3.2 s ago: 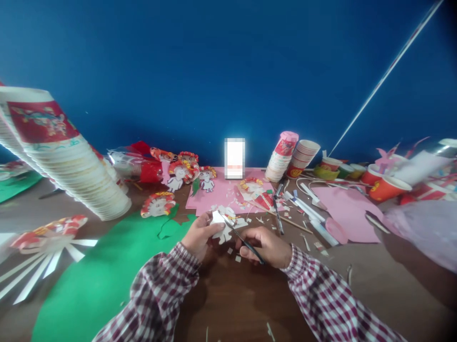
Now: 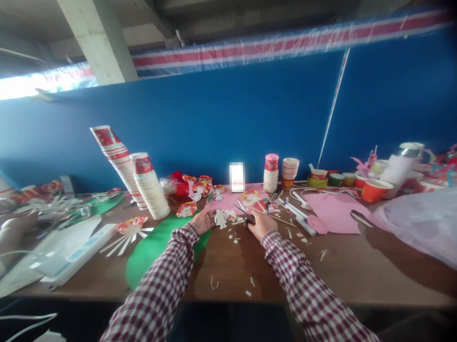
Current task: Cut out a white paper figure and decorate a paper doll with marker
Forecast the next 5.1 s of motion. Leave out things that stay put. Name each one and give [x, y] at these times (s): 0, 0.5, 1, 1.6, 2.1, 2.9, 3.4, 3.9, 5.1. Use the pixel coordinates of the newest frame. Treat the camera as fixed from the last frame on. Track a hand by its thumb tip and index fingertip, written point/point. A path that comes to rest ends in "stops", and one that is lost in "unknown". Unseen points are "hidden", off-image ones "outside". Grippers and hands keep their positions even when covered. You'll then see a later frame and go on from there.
white paper figure cutout: [221, 219] [221, 220] [220, 219] [219, 219] [220, 218] [218, 217] [213, 216] [201, 227] [193, 234]
black-handled scissors: [246, 217] [246, 217] [245, 217] [245, 213] [243, 212] [240, 205] [241, 203] [242, 207] [244, 215]
left hand: [213, 210]/[220, 209] [210, 207]/[220, 209] [210, 207]/[220, 208] [210, 205]/[220, 207] [210, 204]/[220, 208] [215, 211]/[216, 209] [212, 209]/[213, 207] [204, 218]/[206, 216] [190, 230]/[197, 225]
right hand: [247, 222]/[249, 214] [247, 222]/[249, 215] [247, 223]/[248, 213] [247, 221]/[251, 215] [245, 224]/[250, 220] [245, 223]/[247, 216] [247, 221]/[247, 213] [249, 224]/[249, 212] [257, 237]/[254, 229]

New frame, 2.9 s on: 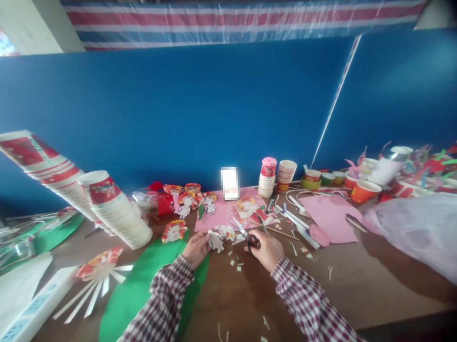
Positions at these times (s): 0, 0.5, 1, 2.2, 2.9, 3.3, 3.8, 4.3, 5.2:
white paper figure cutout: [216, 241] [210, 243] [197, 260] [187, 267] [184, 268] [185, 269] [185, 276] [190, 279] [214, 266]
black-handled scissors: [247, 237] [248, 235] [249, 238] [252, 252] [252, 259] stops
red and white paper cup piece: hidden hidden hidden hidden hidden [247, 206] [234, 235] [218, 272] [215, 272]
left hand: [212, 234]/[212, 231] [208, 234]/[209, 232] [199, 248]/[200, 242] [183, 263]/[190, 253] [184, 254]/[185, 252] [187, 256]/[187, 252] [186, 267]/[191, 256] [192, 265]/[192, 255] [215, 262]/[217, 255]
right hand: [248, 247]/[249, 236] [250, 244]/[249, 233] [252, 246]/[250, 231] [264, 265]/[260, 253] [241, 225]/[240, 220] [254, 214]/[250, 209] [244, 236]/[243, 228] [216, 303]/[215, 292] [230, 280]/[230, 277]

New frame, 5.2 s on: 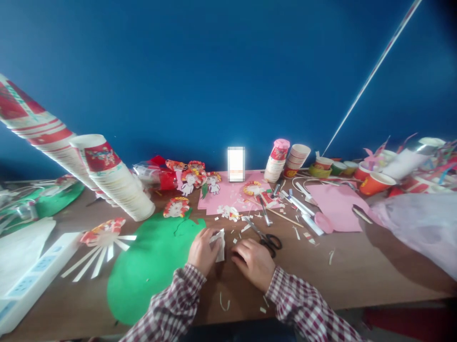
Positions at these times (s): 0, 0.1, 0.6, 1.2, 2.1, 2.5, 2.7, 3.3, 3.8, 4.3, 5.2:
white paper figure cutout: [217, 242] [215, 241] [216, 246] [217, 242] [223, 248] [225, 249] [226, 249] stops
red and white paper cup piece: [220, 249] [220, 249] [218, 247] [218, 239] [226, 245] [228, 245] stops
left hand: [218, 239]/[220, 233] [214, 239]/[217, 233] [210, 243]/[214, 234] [212, 236]/[211, 227] [219, 239]/[215, 231] [219, 244]/[224, 245] [220, 245]/[223, 243] [223, 247]/[222, 245] [222, 247]/[221, 250] [224, 247]/[220, 249] [226, 246]/[222, 250]
right hand: [233, 257]/[233, 254] [233, 257]/[232, 253] [225, 253]/[221, 240] [222, 250]/[224, 240] [223, 246]/[223, 236] [229, 244]/[227, 236] [232, 244]/[227, 234] [232, 242]/[229, 235] [232, 242]/[228, 239] [230, 240]/[230, 242] [229, 237]/[230, 240]

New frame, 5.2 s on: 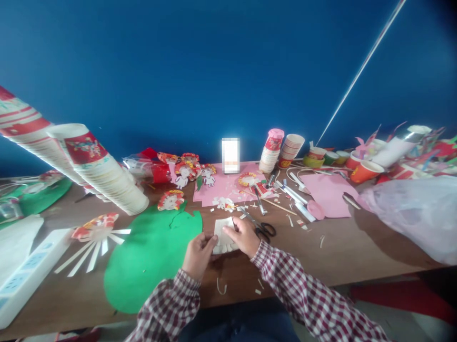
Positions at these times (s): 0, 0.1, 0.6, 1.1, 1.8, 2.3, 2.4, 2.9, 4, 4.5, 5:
left hand: [221, 235]/[218, 239] [221, 235]/[218, 239] [218, 233]/[218, 238] [223, 236]/[221, 235] [221, 231]/[218, 231] [223, 230]/[221, 230] [224, 232]/[223, 231] [224, 229]/[220, 227] [224, 229]/[222, 227] [223, 226]/[221, 225] [222, 225]/[221, 226]
right hand: [224, 227]/[225, 229] [224, 227]/[225, 230] [225, 226]/[225, 230] [223, 226]/[223, 230] [224, 233]/[225, 232] [219, 239]/[219, 230] [219, 239]/[220, 230] [221, 241]/[225, 235] [221, 242]/[224, 237] stops

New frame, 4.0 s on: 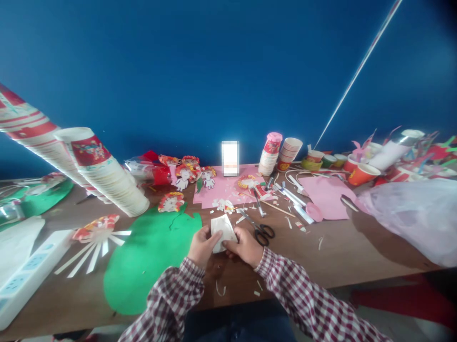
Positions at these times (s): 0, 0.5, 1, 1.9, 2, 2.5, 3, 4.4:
white paper figure cutout: [223, 235] [222, 237] [222, 238] [220, 238] [218, 237] [212, 239] [211, 242] [223, 234]
red and white paper cup piece: [224, 233] [223, 235] [222, 236] [221, 236] [218, 235] [212, 237] [212, 241] [224, 232]
marker pen: [258, 205] [258, 205] [258, 205] [258, 205] [258, 205] [258, 205] [261, 201] [263, 216]
left hand: [224, 230]/[222, 229] [222, 227]/[221, 226] [221, 227]/[220, 227] [219, 227]/[218, 227] [217, 225]/[216, 224] [212, 227]/[210, 226] [214, 230]/[210, 228] [225, 223]/[221, 220]
right hand: [220, 243]/[223, 239] [220, 245]/[221, 240] [220, 246]/[220, 241] [218, 247]/[219, 240] [218, 247]/[219, 239] [250, 220]/[251, 219] [263, 205]/[257, 202] [258, 210]/[251, 209]

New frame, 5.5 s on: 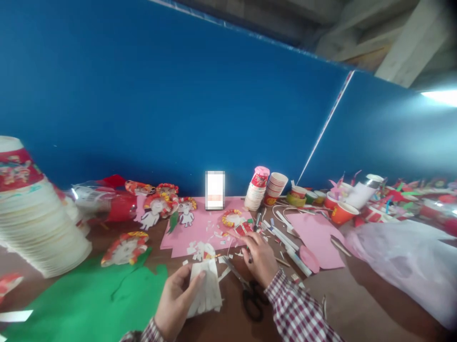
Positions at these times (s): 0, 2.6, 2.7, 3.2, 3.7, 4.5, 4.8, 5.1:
red and white paper cup piece: [205, 286] hidden [208, 285] [210, 292] [214, 289] [212, 287] [208, 287] [208, 286]
marker pen: [247, 249] [261, 246] [261, 246] [266, 253] [262, 253] [259, 260] [261, 268] [255, 283]
right hand: [247, 248]/[239, 239] [260, 242]/[257, 236] [260, 243]/[256, 236] [265, 245]/[259, 236] [260, 246]/[254, 237] [257, 251]/[247, 242] [256, 253]/[244, 244] [249, 262]/[237, 253]

